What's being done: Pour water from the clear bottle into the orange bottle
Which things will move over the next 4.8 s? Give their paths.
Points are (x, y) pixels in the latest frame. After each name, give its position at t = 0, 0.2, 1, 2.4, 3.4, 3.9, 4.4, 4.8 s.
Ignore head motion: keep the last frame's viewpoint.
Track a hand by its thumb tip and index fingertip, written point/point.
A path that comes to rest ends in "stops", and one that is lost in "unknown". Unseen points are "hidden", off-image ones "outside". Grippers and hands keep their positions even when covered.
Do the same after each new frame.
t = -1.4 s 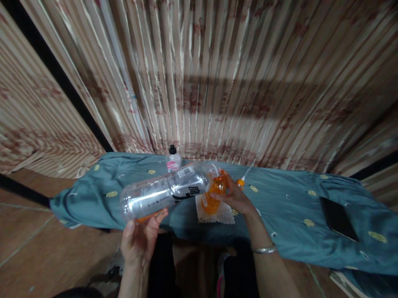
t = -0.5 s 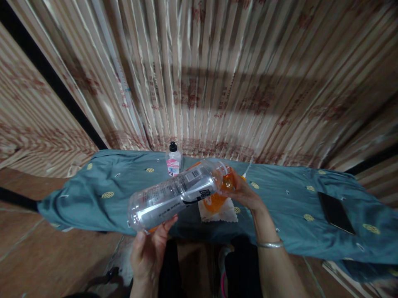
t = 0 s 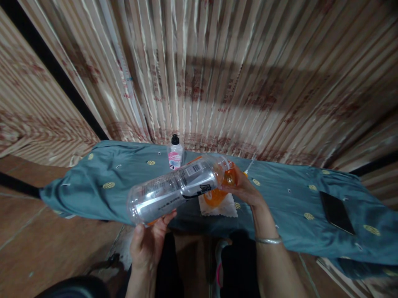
left hand: (141, 223)/(151, 196) (141, 223)/(149, 195) (141, 224)/(148, 198) (142, 224)/(146, 200) (139, 223)/(144, 199) (142, 223)/(147, 201) (143, 224)/(150, 202) (141, 225)/(148, 204)

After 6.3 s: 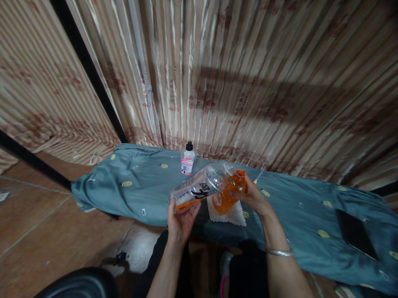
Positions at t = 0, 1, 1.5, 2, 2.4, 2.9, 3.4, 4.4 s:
clear plastic bottle with silver label: (199, 187) (193, 178) (187, 183) stops
orange pump cap with tube: (256, 181) (256, 181) (256, 181) (256, 181) (256, 181) (256, 181) (257, 187) outside
left hand: (176, 198)/(183, 192) (182, 191)/(191, 185) (179, 196)/(191, 190) (204, 207)/(208, 205) (234, 213)/(211, 179) (233, 205)/(223, 179) stops
right hand: (227, 192)/(231, 173) (227, 191)/(231, 171) (226, 191)/(230, 171) (236, 190)/(241, 164) (269, 180)/(266, 180) (256, 182)/(256, 177) (258, 186)/(253, 183) outside

